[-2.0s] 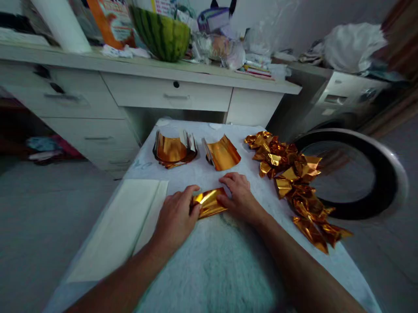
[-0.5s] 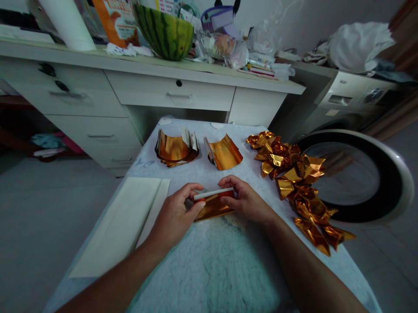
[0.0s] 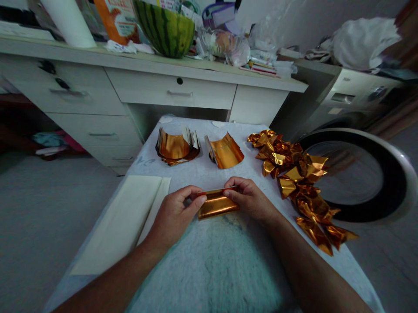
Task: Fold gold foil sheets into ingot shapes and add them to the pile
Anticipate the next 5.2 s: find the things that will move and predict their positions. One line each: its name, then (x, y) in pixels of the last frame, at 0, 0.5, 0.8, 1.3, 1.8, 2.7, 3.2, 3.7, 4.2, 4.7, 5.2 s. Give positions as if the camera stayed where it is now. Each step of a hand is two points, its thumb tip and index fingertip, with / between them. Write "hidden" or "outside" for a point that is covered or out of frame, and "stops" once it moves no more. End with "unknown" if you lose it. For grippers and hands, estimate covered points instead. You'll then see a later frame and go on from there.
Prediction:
gold foil sheet: (216, 203) (216, 204) (216, 204) (215, 206) (214, 206) (212, 207) (209, 208) (205, 212) (203, 212) (204, 211) (207, 209)
left hand: (204, 197)/(205, 199) (204, 195)/(205, 199) (204, 195)/(206, 198) (203, 196)/(205, 201) (201, 198)/(201, 203) (196, 203)/(200, 203) (201, 202)/(207, 209) (204, 214)/(207, 207) (199, 218)/(205, 207) (198, 213)/(203, 212) (203, 216)/(204, 219)
right hand: (223, 192)/(226, 195) (223, 192)/(227, 195) (222, 193)/(226, 194) (221, 193)/(226, 195) (221, 192)/(226, 195) (225, 194)/(225, 189) (220, 203)/(210, 207) (211, 209)/(211, 208) (207, 213)/(210, 208) (208, 213)/(210, 208) (213, 213)/(210, 208)

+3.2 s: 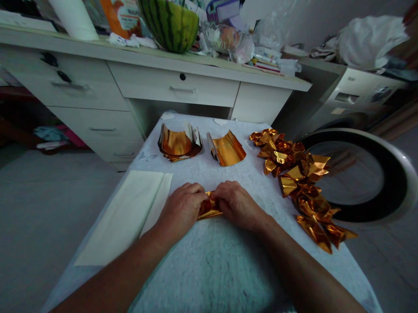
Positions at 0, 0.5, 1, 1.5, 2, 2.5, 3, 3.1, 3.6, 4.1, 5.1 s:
left hand: (202, 199)/(208, 205) (205, 211)/(208, 204) (200, 215)/(206, 204) (200, 210)/(204, 209) (205, 213)/(205, 216) (201, 218)/(204, 215) (198, 220)/(205, 216) (198, 220)/(205, 216) (198, 220)/(205, 215) (202, 227)/(205, 217) (203, 212)/(202, 219)
right hand: (221, 200)/(211, 204) (212, 206)/(212, 205) (209, 210)/(212, 204) (209, 209)/(212, 204) (214, 210)/(212, 205) (207, 216)/(211, 202) (224, 214)/(227, 178) (226, 213)/(229, 178) (237, 211)/(235, 177) (223, 223)/(220, 218) (223, 207)/(225, 212)

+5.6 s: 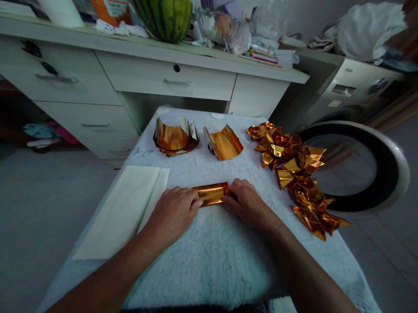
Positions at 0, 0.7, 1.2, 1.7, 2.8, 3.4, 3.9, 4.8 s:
left hand: (200, 201)/(196, 209) (196, 202)/(193, 210) (197, 201)/(193, 208) (195, 201)/(193, 208) (201, 211)/(209, 208) (183, 223)/(198, 209) (186, 223)/(198, 210) (183, 222)/(200, 208)
right hand: (224, 198)/(227, 202) (221, 196)/(228, 200) (221, 195)/(228, 199) (223, 195)/(228, 199) (227, 194)/(220, 194) (213, 198)/(209, 198) (200, 200)/(207, 194) (209, 201)/(208, 187)

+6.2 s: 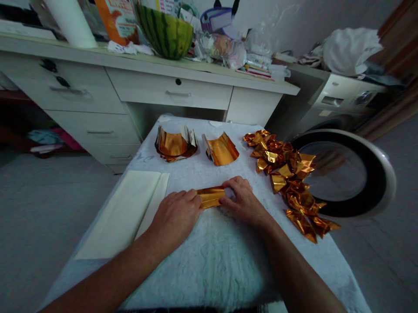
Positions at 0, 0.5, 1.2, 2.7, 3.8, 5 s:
gold foil sheet: (210, 197) (209, 198) (211, 191) (215, 192) (206, 190) (208, 203)
left hand: (198, 207)/(197, 208) (196, 206)/(197, 193) (206, 201)/(202, 203) (205, 198)/(204, 192) (200, 192)/(198, 202) (195, 202)/(208, 199)
right hand: (223, 198)/(221, 189) (224, 201)/(223, 199) (226, 188)/(226, 189) (227, 184)/(228, 184) (230, 188)/(231, 180) (218, 197)/(215, 199)

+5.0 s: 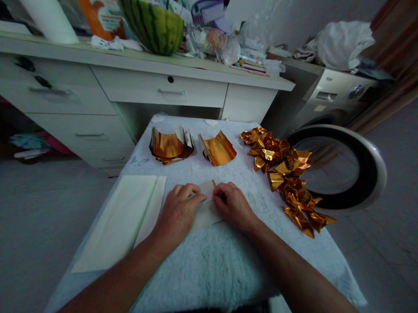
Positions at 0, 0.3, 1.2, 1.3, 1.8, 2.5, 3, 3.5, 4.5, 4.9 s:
left hand: (194, 204)/(207, 200) (201, 211)/(213, 205) (203, 210)/(204, 220) (201, 208)/(200, 221) (198, 205)/(204, 200) (196, 205)/(202, 203) (196, 205)/(202, 203) (196, 205)/(202, 204) (195, 202)/(203, 185) (195, 203)/(206, 187)
right hand: (217, 198)/(214, 199) (227, 199)/(214, 196) (220, 205)/(214, 210) (218, 204)/(217, 211) (213, 203)/(217, 194) (214, 199)/(216, 193) stops

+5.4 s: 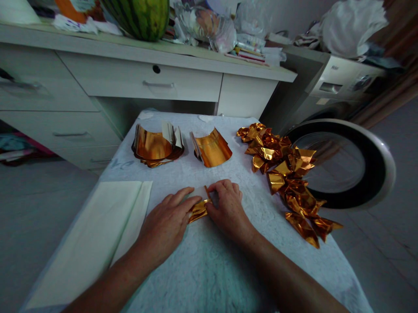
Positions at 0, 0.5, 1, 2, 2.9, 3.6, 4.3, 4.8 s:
gold foil sheet: (199, 205) (199, 205) (199, 205) (198, 206) (191, 208) stops
left hand: (186, 210)/(200, 200) (187, 209)/(200, 199) (186, 208)/(200, 198) (187, 207)/(199, 198) (178, 209)/(184, 213) (176, 242)/(185, 224) (181, 239)/(190, 223) (176, 242)/(188, 224)
right hand: (210, 203)/(207, 192) (210, 202)/(208, 191) (210, 202)/(208, 190) (209, 202)/(202, 205) (200, 207)/(202, 205) (185, 213)/(201, 205) (195, 212)/(201, 205) (203, 208)/(207, 202)

